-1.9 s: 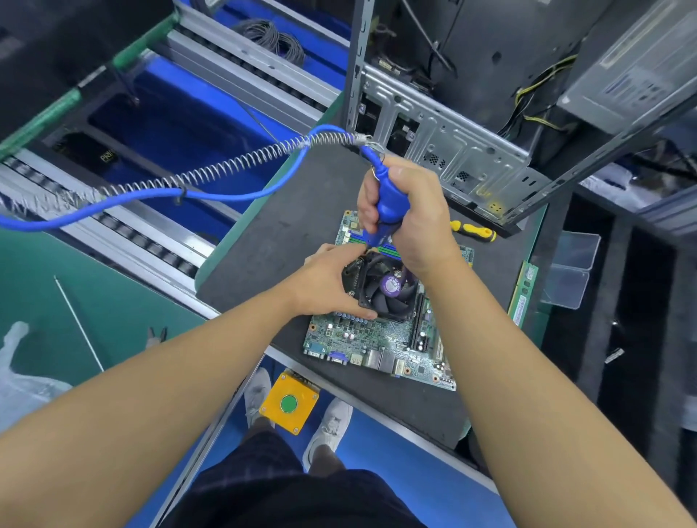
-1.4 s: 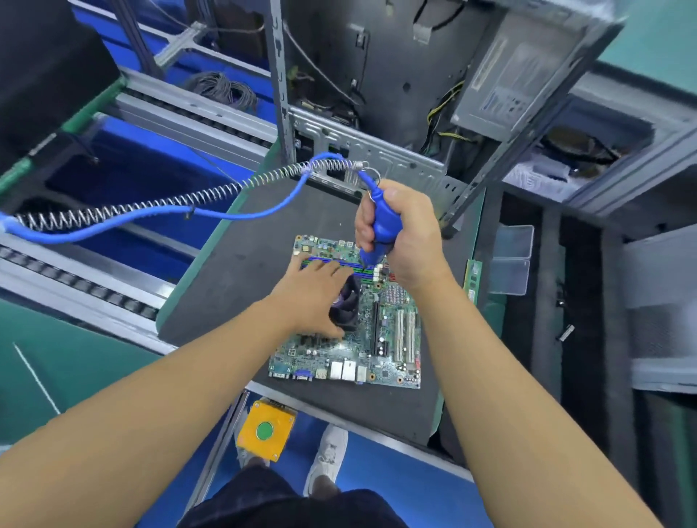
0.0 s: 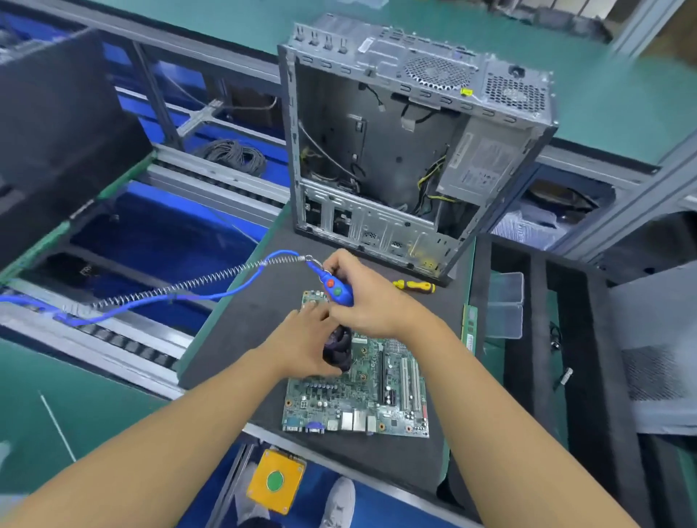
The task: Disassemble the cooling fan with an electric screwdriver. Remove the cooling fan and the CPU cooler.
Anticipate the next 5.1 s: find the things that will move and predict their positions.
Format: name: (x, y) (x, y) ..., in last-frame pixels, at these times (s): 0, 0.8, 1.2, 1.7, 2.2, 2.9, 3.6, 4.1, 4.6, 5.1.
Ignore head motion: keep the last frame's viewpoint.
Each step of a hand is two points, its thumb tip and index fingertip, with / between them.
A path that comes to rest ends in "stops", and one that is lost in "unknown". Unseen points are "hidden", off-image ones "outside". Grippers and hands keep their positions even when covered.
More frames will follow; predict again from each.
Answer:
blue electric screwdriver: (338, 290) (43, 383) outside (19, 458) (25, 464) (25, 464) hidden hidden hidden hidden
black CPU cooling fan: (335, 346) (335, 346) (335, 346) (335, 346) (335, 346) (318, 340) (457, 307) (595, 406) (575, 420) (569, 426)
left hand: (341, 371)/(338, 327) (55, 385)/(62, 377) (5, 469)/(16, 461) (49, 483)/(64, 467) (119, 386)/(133, 374) (279, 337)/(283, 314) (335, 318)/(332, 295) (480, 360)/(491, 365) (480, 369)/(493, 373) (481, 375)/(495, 378)
right hand: (332, 306)/(330, 285) (71, 403)/(37, 411) (27, 485)/(7, 477) (73, 481)/(35, 471) (121, 393)/(98, 396) (322, 367)/(315, 305) (434, 317)/(476, 303) (574, 398)/(626, 413) (557, 414)/(600, 429) (560, 440)/(595, 423)

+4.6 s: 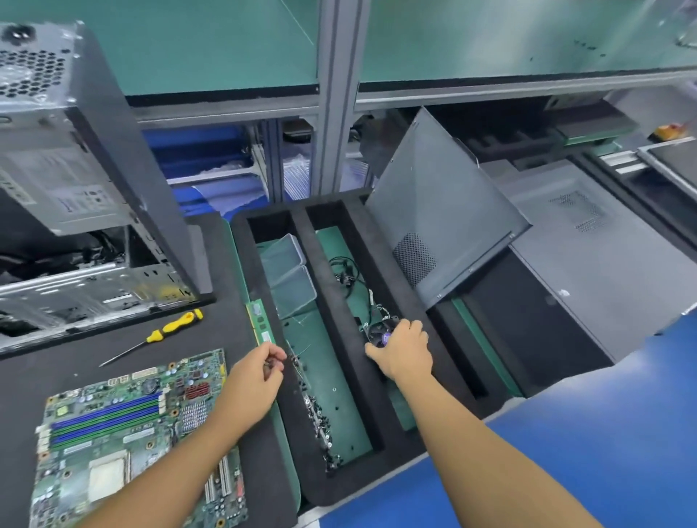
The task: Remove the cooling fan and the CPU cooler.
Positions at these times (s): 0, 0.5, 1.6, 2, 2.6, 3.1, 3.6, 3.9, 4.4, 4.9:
green motherboard: (136, 446) (136, 446) (136, 446) (136, 446) (148, 466) stops
square CPU chip: (108, 477) (108, 477) (108, 477) (108, 477) (108, 477) (108, 477) (108, 477) (108, 477) (105, 483) (59, 492)
left hand: (277, 366)/(287, 364) (281, 371)/(291, 367) (93, 512)/(100, 453) (108, 493)/(106, 446) (112, 497)/(105, 457) (113, 497)/(100, 468) (112, 497)/(107, 462) (113, 492)/(108, 461) (105, 502)/(105, 452) (56, 513)/(54, 473)
right hand: (367, 343)/(401, 329) (383, 359)/(397, 325) (188, 342)/(167, 320) (107, 464)/(101, 448) (127, 494)/(115, 451) (134, 464)/(127, 452) (114, 441)/(123, 438) (116, 440)/(126, 442) (112, 451)/(121, 449) (109, 473)/(117, 481)

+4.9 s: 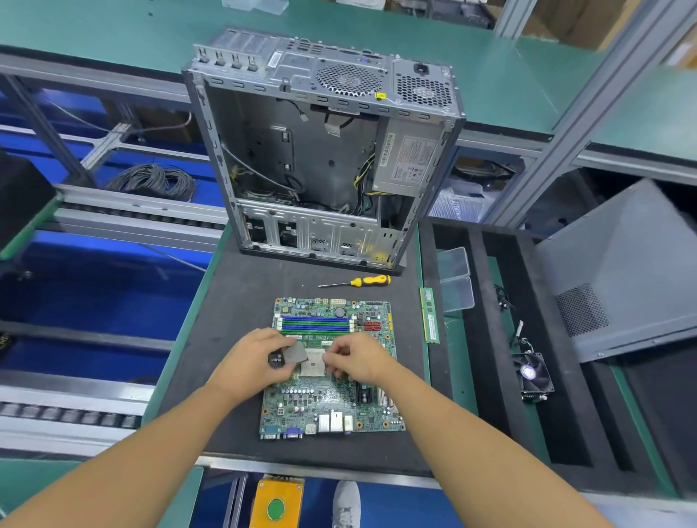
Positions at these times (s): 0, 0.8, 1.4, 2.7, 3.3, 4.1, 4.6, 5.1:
square CPU chip: (294, 353) (301, 359) (324, 357) (434, 277) stops
left hand: (290, 365)/(293, 340) (298, 371)/(300, 349) (321, 370)/(313, 351) (416, 277)/(422, 289) (364, 274)/(372, 275) (319, 332)/(323, 314) stops
right hand: (324, 357)/(328, 364) (324, 375)/(333, 385) (324, 367)/(324, 340) (431, 274)/(447, 276) (430, 275)/(433, 278) (402, 358)/(406, 356) (400, 364)/(400, 359) (387, 342)/(391, 344)

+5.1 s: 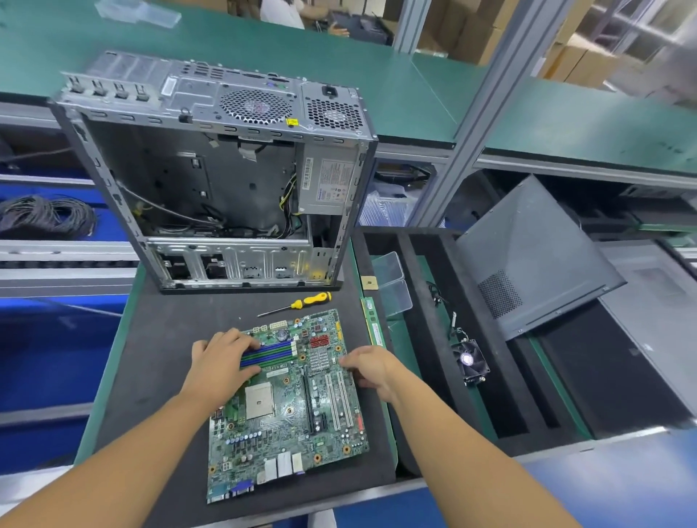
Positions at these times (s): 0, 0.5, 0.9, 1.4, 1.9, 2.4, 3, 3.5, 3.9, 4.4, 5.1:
green motherboard: (286, 401) (280, 380) (396, 315) (519, 261) (526, 250) (514, 242) (490, 250) (474, 244) (461, 268) (459, 274) (466, 270)
small coiled black cable: (435, 294) (435, 294) (436, 296) (437, 298) (439, 301) (441, 333) hidden hidden hidden hidden hidden
left hand: (262, 364)/(261, 346) (249, 354)/(240, 340) (317, 335)/(309, 321) (424, 303)/(423, 297) (438, 302)/(434, 271) (434, 321)/(437, 316) (454, 349)/(459, 323) (459, 348)/(453, 336) (459, 363)/(456, 325) (468, 340)/(457, 330) (402, 304)/(409, 305)
right hand: (336, 361)/(340, 363) (318, 327)/(337, 334) (431, 268)/(452, 284) (549, 230)/(576, 238) (550, 216)/(565, 230) (534, 210)/(551, 218) (510, 213)/(522, 218) (500, 220)/(512, 220) (483, 240)/(494, 235) (491, 247)/(493, 248) (440, 255)/(431, 258)

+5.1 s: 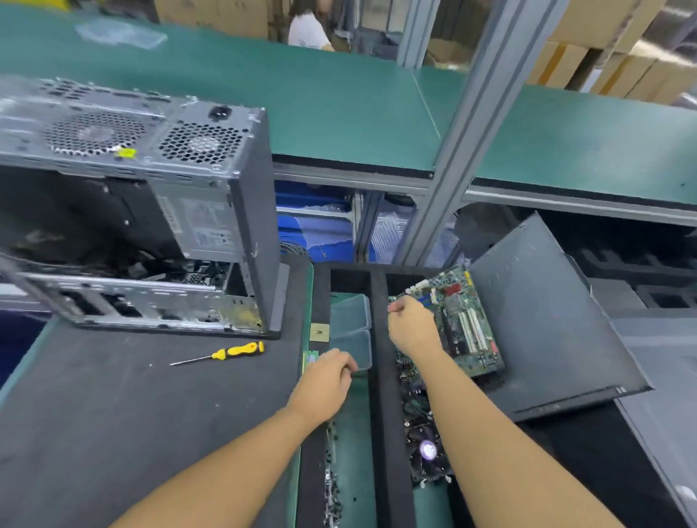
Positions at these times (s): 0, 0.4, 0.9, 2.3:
yellow-handled screwdriver: (224, 354) (224, 354) (226, 356) outside
left hand: (344, 369)/(355, 370) (183, 414)/(200, 412) (90, 459)/(110, 451) outside
right hand: (399, 310)/(390, 312) (266, 382)/(248, 386) (235, 386)/(238, 347) outside

